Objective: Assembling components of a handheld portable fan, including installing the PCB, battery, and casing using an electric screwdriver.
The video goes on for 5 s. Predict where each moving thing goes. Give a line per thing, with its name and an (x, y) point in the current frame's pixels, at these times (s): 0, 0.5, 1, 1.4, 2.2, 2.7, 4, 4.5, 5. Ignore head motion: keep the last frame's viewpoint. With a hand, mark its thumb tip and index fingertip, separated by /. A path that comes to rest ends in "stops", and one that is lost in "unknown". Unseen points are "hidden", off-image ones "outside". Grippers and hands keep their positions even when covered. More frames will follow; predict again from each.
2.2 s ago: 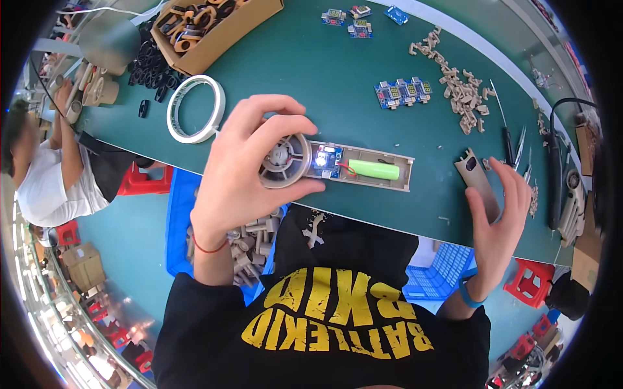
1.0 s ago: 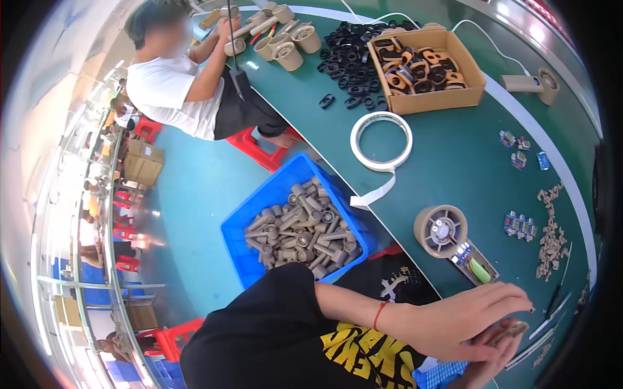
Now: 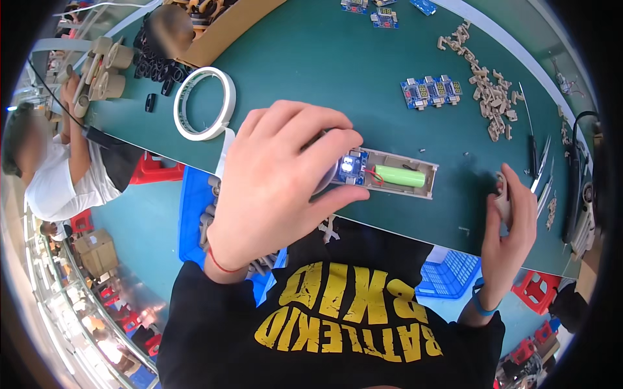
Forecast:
open beige fan body with PCB and green battery: (352, 167) (368, 176) (379, 175) (381, 176) (374, 174) (374, 183) (396, 181) (410, 184) (407, 186)
black electric screwdriver: (573, 194) (573, 194) (573, 194) (573, 194) (573, 194) (573, 194) (548, 255) (535, 215) (507, 211)
left hand: (348, 192)/(353, 140) (353, 195)/(364, 152) (359, 194)/(372, 153) (361, 193)/(373, 155) (352, 192)/(366, 153) (350, 201)/(371, 161) (365, 191)/(389, 164) (376, 191)/(393, 168) (375, 194)/(394, 166)
right hand: (491, 203)/(502, 171) (487, 203)/(504, 174) (405, 214)/(394, 193) (407, 213)/(402, 185) (331, 203)/(329, 187) (558, 236)/(567, 212) unknown

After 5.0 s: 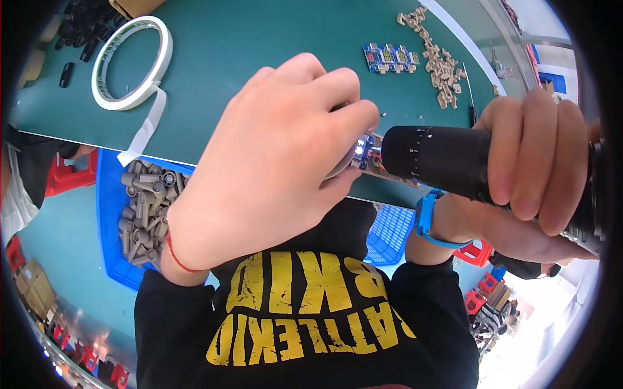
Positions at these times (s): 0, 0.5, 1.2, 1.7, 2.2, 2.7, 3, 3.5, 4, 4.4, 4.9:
open beige fan body with PCB and green battery: (365, 152) (363, 147) (352, 132) (327, 142) (322, 140) (315, 150) (333, 146) (330, 135) (342, 116) (316, 138) (294, 92)
black electric screwdriver: (482, 165) (501, 168) (568, 168) (588, 189) (569, 181) (554, 175) (546, 173) stops
left hand: (333, 163)/(359, 129) (341, 158)/(354, 127) (350, 152)/(358, 102) (359, 90)/(349, 81) (330, 133)/(353, 91) (314, 171)/(336, 134) (318, 168)/(344, 130) (318, 158)/(340, 116) (336, 161)/(338, 101) (318, 175)/(309, 103) (292, 172)/(289, 110)

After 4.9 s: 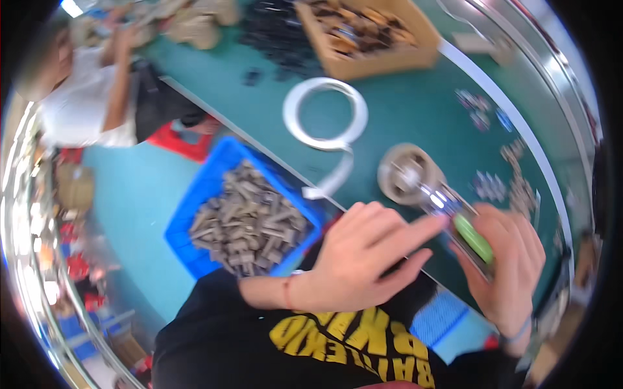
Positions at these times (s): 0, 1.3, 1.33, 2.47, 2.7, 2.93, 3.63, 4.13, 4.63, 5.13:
open beige fan body with PCB and green battery: (441, 202) (439, 217) (438, 219) (415, 230) (412, 229) (409, 231) (410, 233) stops
left hand: (417, 253)/(444, 219) (423, 221)/(442, 198) (420, 223)/(440, 202) (409, 243)/(441, 224) (408, 241)/(443, 223) (407, 241)/(442, 224) (409, 244)/(440, 224) (412, 248)/(440, 228) (412, 243)/(437, 223) (413, 245)/(448, 221)
right hand: (465, 254)/(488, 227) (455, 255)/(476, 220) (452, 258)/(472, 222) (429, 261)/(452, 232) (426, 263)/(450, 232) stops

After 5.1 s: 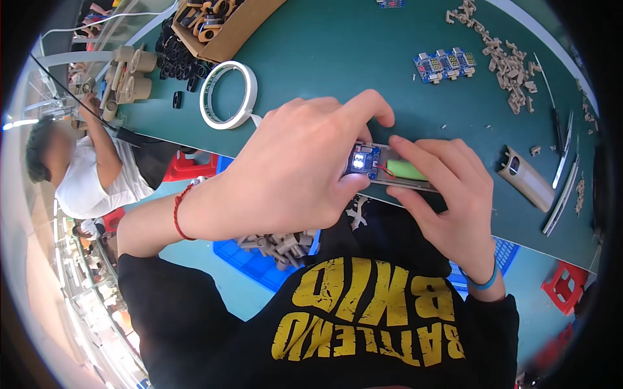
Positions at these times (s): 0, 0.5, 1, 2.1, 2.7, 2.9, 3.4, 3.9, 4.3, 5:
open beige fan body with PCB and green battery: (367, 161) (373, 151) (390, 174) (397, 154) (399, 166) (399, 170) (400, 174) (397, 180) (398, 178) (373, 165)
thin black-handled manual screwdriver: (554, 114) (554, 114) (550, 102) (484, 140) (473, 155) (471, 161) (471, 161) hidden hidden (588, 160)
left hand: (353, 175)/(378, 127) (350, 172)/(391, 115) (378, 188)/(411, 146) (379, 175)/(391, 136) (376, 185)/(392, 144) (374, 186)/(391, 147) (373, 189)/(393, 148) (366, 193)/(390, 147) (369, 192)/(390, 151) (356, 180)/(370, 145)
right hand: (403, 192)/(402, 144) (404, 188)/(409, 138) (551, 109)/(554, 102) (445, 147)/(427, 137) (437, 157)/(419, 150) (439, 159)/(419, 152) (441, 165)/(414, 157) (449, 166)/(417, 158) (434, 159)/(408, 154) unknown

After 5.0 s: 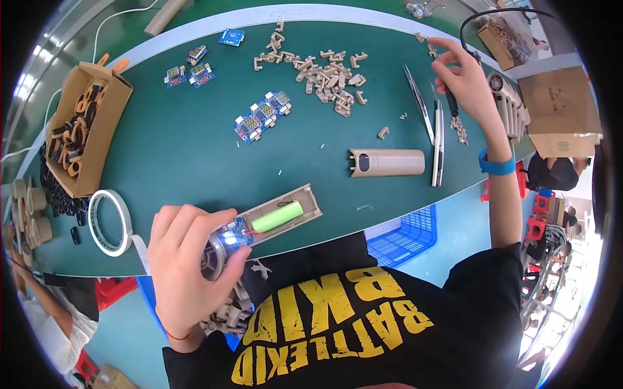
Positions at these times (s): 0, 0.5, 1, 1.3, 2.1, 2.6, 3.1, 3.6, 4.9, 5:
open beige fan body with PCB and green battery: (241, 231) (246, 227) (239, 229) (243, 230) (267, 220) (259, 223) (263, 228) (255, 220) (258, 216) (256, 215)
black electric screwdriver: hidden hidden (473, 75) (501, 75) (260, 30) (315, 60) (359, 112) (347, 156) (379, 151) (382, 143)
thin black-handled manual screwdriver: (450, 95) (459, 86) (469, 77) (474, 72) (474, 72) hidden hidden hidden hidden hidden
left hand: (236, 249)/(229, 220) (242, 246)/(231, 216) (236, 248)/(225, 219) (240, 251)/(227, 218) (264, 240)/(255, 205) (272, 231)/(245, 193) (261, 214)/(254, 205) (262, 233)/(246, 199) (258, 228)/(252, 204) (257, 228)/(251, 202)
right hand: (436, 63)/(429, 40) (432, 65)/(426, 50) (468, 72)/(475, 61) (505, 56)/(500, 51) outside unknown

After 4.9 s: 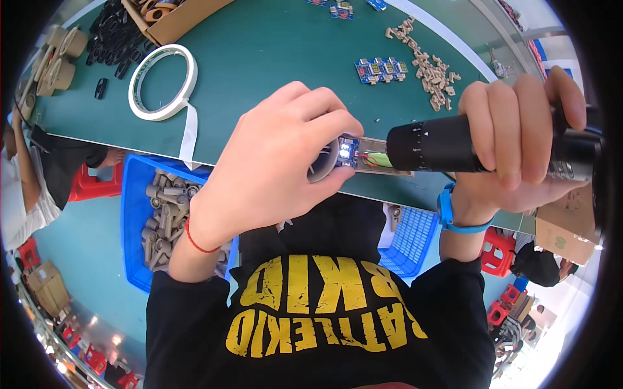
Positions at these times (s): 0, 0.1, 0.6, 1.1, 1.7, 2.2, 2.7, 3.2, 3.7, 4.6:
black electric screwdriver: (487, 144) (484, 142) (501, 111) (494, 136) (490, 135) (484, 132) hidden hidden hidden (476, 163)
left hand: (334, 167)/(352, 138) (333, 167)/(352, 136) (332, 173)/(353, 139) (347, 170)/(365, 141) (336, 180)/(355, 135) (345, 170)/(356, 107) (368, 109)/(365, 102) (325, 192)/(350, 120) (327, 182)/(351, 132) (347, 179)/(368, 130)
right hand: (591, 176)/(569, 129) (587, 175)/(568, 128) (572, 176)/(511, 69) (594, 149)/(575, 121) (583, 148)/(560, 115) (576, 173)/(548, 118) unknown

